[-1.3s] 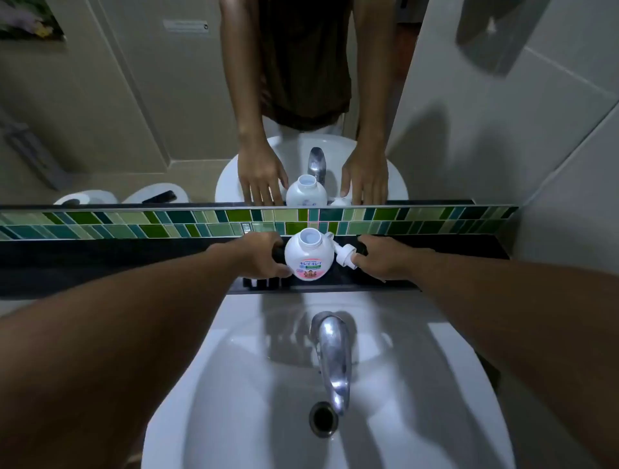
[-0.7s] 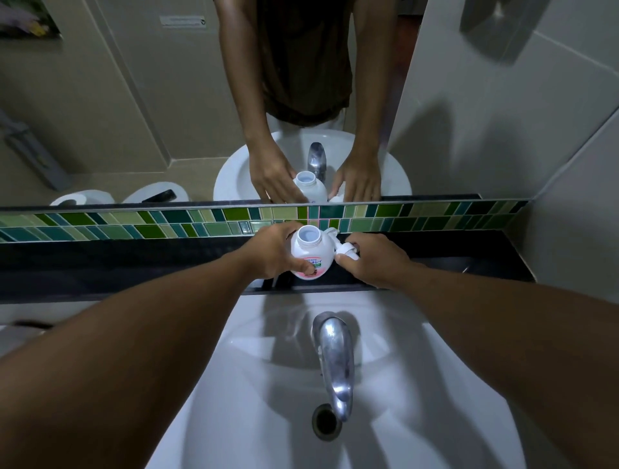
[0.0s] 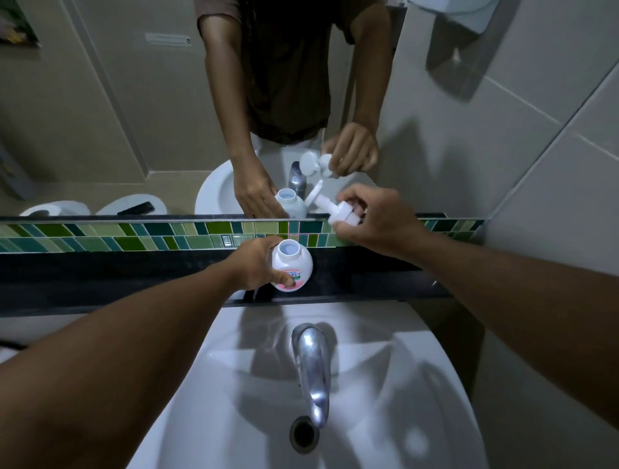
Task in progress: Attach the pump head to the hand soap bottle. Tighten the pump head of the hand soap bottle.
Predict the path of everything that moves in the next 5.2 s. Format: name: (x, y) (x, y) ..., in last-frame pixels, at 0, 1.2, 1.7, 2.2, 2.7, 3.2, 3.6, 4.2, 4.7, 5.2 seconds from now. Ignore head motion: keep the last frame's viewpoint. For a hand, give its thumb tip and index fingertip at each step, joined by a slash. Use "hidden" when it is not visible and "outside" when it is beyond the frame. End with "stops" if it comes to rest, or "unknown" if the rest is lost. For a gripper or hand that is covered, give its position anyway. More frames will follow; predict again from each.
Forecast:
white soap pump head: (335, 208) (292, 234) stops
right hand: (335, 225)/(341, 203) (285, 254)/(294, 237) (275, 267)/(317, 255) (273, 249)/(287, 241) (281, 262)/(311, 244) (266, 251)/(303, 251) (284, 255)/(303, 230) (267, 246)/(299, 248) (283, 258)/(293, 228) (277, 255)/(296, 249)

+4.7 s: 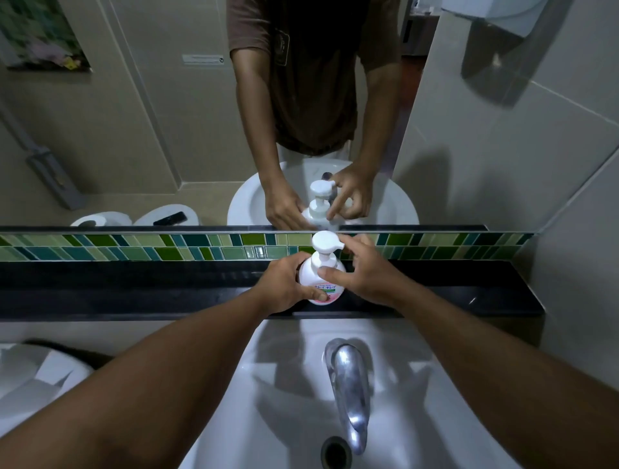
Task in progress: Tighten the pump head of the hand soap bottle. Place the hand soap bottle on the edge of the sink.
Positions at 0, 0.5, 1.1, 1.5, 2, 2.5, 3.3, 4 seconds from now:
left hand: (325, 301)/(320, 267) (328, 298)/(318, 267) (327, 300)/(318, 267) (328, 301)/(318, 266) (328, 302)/(320, 271) (328, 301)/(319, 265) (330, 293)/(316, 255) (315, 298)/(306, 260)
right hand: (319, 272)/(327, 241) (312, 268)/(330, 262) (316, 270)/(323, 260) (310, 269)/(324, 248) (310, 256)/(318, 228) (320, 252)/(317, 228) (323, 287)/(342, 249) (329, 291)/(344, 248)

